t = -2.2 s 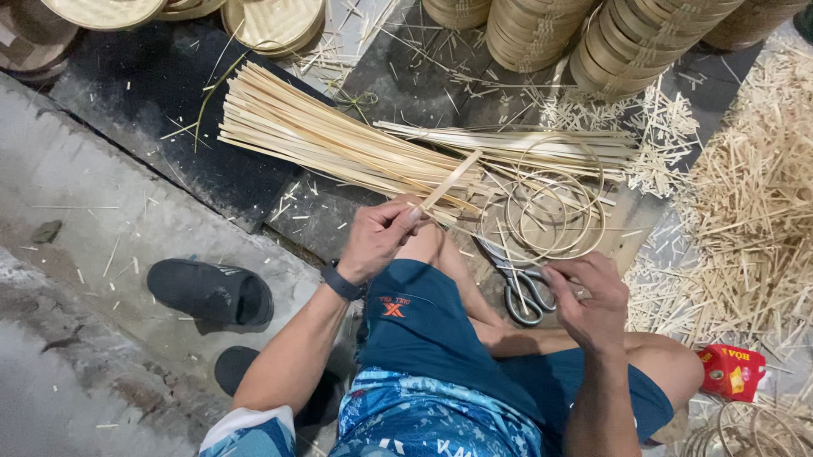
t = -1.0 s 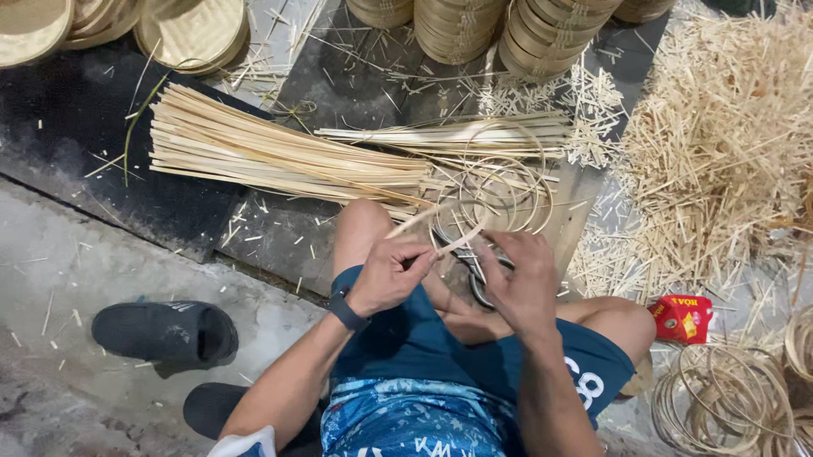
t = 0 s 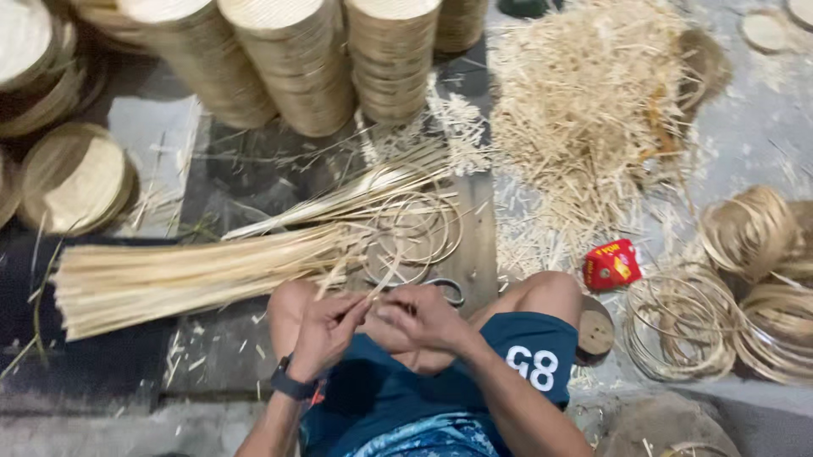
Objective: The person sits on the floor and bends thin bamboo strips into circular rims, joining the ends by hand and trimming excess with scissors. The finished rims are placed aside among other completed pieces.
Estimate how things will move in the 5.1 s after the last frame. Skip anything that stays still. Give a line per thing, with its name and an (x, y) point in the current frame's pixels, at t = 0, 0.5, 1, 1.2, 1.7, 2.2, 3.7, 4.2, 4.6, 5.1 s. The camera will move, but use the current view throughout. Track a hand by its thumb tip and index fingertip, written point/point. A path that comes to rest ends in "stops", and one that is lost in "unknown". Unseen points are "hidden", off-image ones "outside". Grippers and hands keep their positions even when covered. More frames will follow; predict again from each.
pale bamboo rim strip: (366, 264) (428, 286) (369, 277) (396, 252) (358, 264) (418, 261) (373, 339) (368, 342) (374, 302) (387, 311)
left hand: (367, 306)/(373, 303) (385, 329)/(394, 335) (381, 320)/(387, 310) (367, 289)/(377, 297) (369, 303)/(373, 288) (398, 291)/(392, 270) (389, 297)/(393, 293) (375, 294)/(383, 305) (342, 288)/(333, 284) (362, 320)/(366, 304)
right hand: (377, 308)/(378, 299) (400, 291)/(393, 292) (390, 317)/(392, 308) (405, 312)/(402, 314) (396, 309)/(391, 301) (393, 295)/(388, 278) (393, 300)/(398, 295) (398, 298)/(401, 295) (438, 272)/(427, 281) (372, 316)/(375, 331)

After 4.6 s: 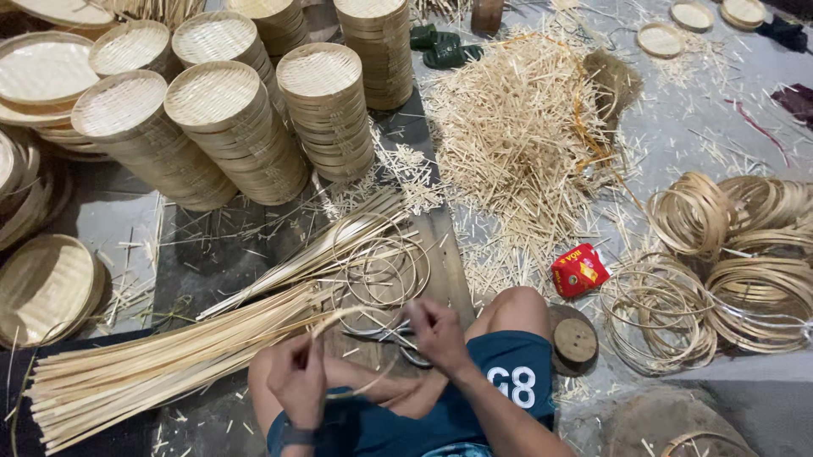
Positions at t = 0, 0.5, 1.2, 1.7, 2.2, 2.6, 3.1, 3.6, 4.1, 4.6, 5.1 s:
pale bamboo rim strip: (353, 349) (367, 356) (315, 334) (303, 347) (417, 402) (412, 433) (374, 379) (373, 263) stops
yellowish bamboo rim strip: hidden hidden hidden hidden hidden hidden hidden (187, 378) (184, 380) (239, 396) (296, 384)
thin bamboo binding sliver: hidden (348, 352) (354, 374) (367, 368) (380, 360) hidden hidden hidden hidden hidden hidden
left hand: (318, 341)/(307, 338) (341, 369)/(342, 352) (345, 358)/(344, 349) (340, 349)/(345, 337) (364, 353)/(370, 354) (360, 330)/(387, 371) (301, 332)/(326, 346) (211, 341)/(210, 350) (202, 352)/(207, 356) (277, 376)/(273, 378) outside/(112, 427)
right hand: (406, 306)/(397, 317) (352, 363)/(357, 378) (364, 409)/(379, 414) (429, 333)/(423, 339) (386, 352)/(381, 340) (376, 387)/(372, 376) (385, 315)/(391, 308) (405, 328)/(404, 333) (377, 344)/(378, 350) (375, 316)/(372, 321) (418, 292)/(437, 275)

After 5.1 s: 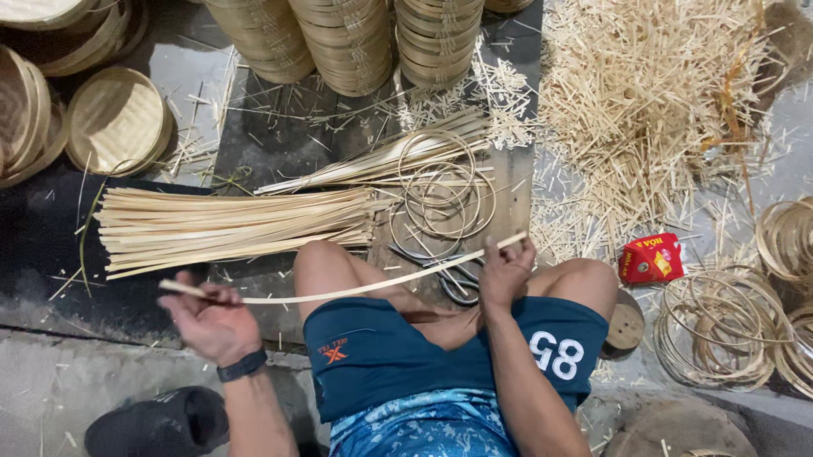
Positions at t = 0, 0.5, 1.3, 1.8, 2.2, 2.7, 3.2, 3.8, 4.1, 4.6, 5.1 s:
yellowish bamboo rim strip: (349, 292) (336, 298) (348, 306) (268, 299) (273, 305) (276, 305) (305, 294) (292, 295) (301, 296) (302, 295) (319, 232)
thin bamboo binding sliver: hidden hidden hidden hidden hidden hidden hidden (319, 311) (326, 299) (338, 281) (330, 258)
left hand: (162, 304)/(183, 279) (287, 256)/(297, 259) (246, 232)/(263, 228) (55, 291)/(87, 277) (67, 296)/(103, 286) (84, 289)/(113, 282) (159, 269)/(184, 275) (296, 271)/(297, 285) (300, 278)/(302, 283) (307, 285)/(309, 301) (288, 255)/(306, 258)
right hand: (490, 239)/(515, 227) (386, 245)/(375, 224) (422, 208)/(413, 216) (425, 218)/(423, 243) (401, 221)/(412, 246) (400, 221)/(416, 244) (362, 204)/(360, 196) (325, 274)/(295, 277) (320, 282)/(314, 263) (318, 287)/(305, 279) (345, 246)/(341, 244)

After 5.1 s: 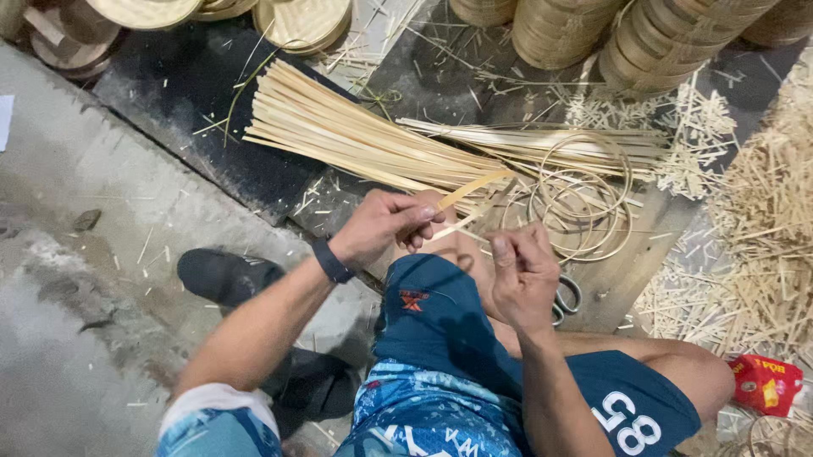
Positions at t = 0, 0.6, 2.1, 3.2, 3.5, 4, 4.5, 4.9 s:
yellowish bamboo rim strip: (465, 203) (489, 199) (562, 310) (565, 284) (524, 231) (594, 319) (547, 243) (602, 301)
thin bamboo binding sliver: (473, 236) (470, 237) hidden hidden hidden hidden (520, 270) hidden
left hand: (427, 210)/(439, 220) (447, 234)/(456, 231) (510, 308)/(514, 316) (509, 291)/(523, 287) (497, 281)/(513, 278) (527, 315)/(535, 322) (507, 273)/(522, 254) (532, 283)/(534, 270)
right hand: (494, 233)/(489, 229) (487, 250)/(491, 249) (513, 249)/(510, 256) (500, 286)/(514, 269) (515, 289)/(522, 275) (522, 259)/(520, 268) (517, 288)/(513, 281) (537, 275)/(525, 266)

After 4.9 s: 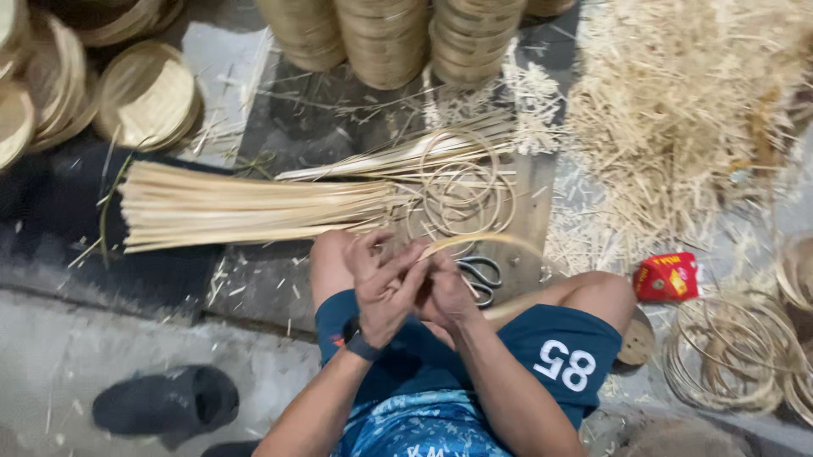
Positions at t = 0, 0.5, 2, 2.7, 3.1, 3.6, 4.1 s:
yellowish bamboo rim strip: (483, 254) (376, 317) (396, 268) (333, 235) (387, 252) (445, 361) (427, 366)
thin bamboo binding sliver: hidden hidden (392, 280) (408, 273) hidden hidden hidden
left hand: (421, 266)/(415, 254) (393, 281)/(395, 270) (357, 283)/(363, 266) (383, 285)/(384, 279) (369, 272)/(366, 263) (401, 272)/(413, 297) (391, 260)/(413, 296)
right hand: (430, 257)/(416, 254) (401, 295)/(401, 288) (360, 316)/(369, 327) (408, 312)/(414, 320) (466, 284)/(460, 274) (422, 311)/(423, 295) (403, 324)/(401, 311)

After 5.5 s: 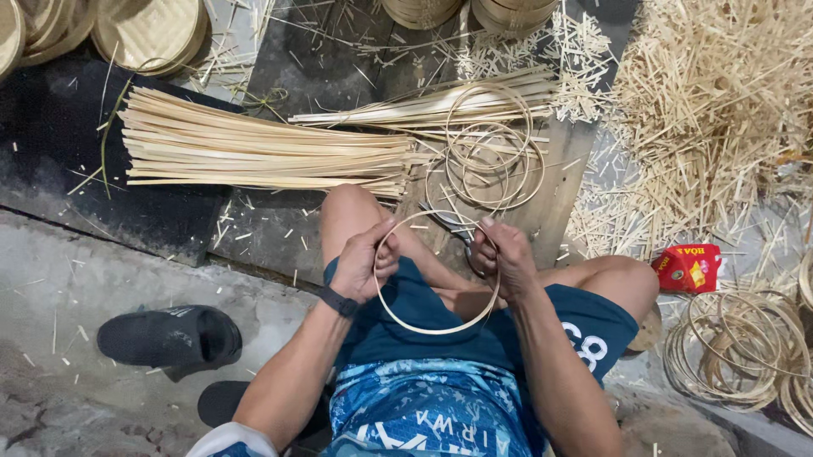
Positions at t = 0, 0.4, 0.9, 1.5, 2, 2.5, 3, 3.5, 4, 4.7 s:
yellowish bamboo rim strip: (437, 272) (437, 240) (431, 213) (489, 150) stops
flat bamboo rim strip: hidden hidden hidden (270, 183) (272, 173) (338, 202) (440, 194) (388, 240) (371, 245) (362, 242)
thin bamboo binding sliver: hidden hidden hidden (514, 218) (463, 210) hidden hidden hidden hidden (388, 271)
left hand: (387, 217)/(389, 241) (372, 203)/(388, 225) (360, 190)/(364, 213) (312, 174)/(306, 179) (298, 162)/(302, 169) (361, 201)/(363, 203) (220, 215)/(216, 208) (193, 215)/(202, 201) (341, 216)/(337, 227) (368, 217)/(351, 233)
right hand: (488, 219)/(482, 241) (508, 208)/(485, 223) (509, 237)/(473, 252) (488, 219)/(476, 225) (479, 244)/(471, 248) (451, 230)/(457, 208) (584, 207)/(593, 193) (541, 175)/(569, 163) (425, 213)/(403, 203) (415, 226)/(382, 223)

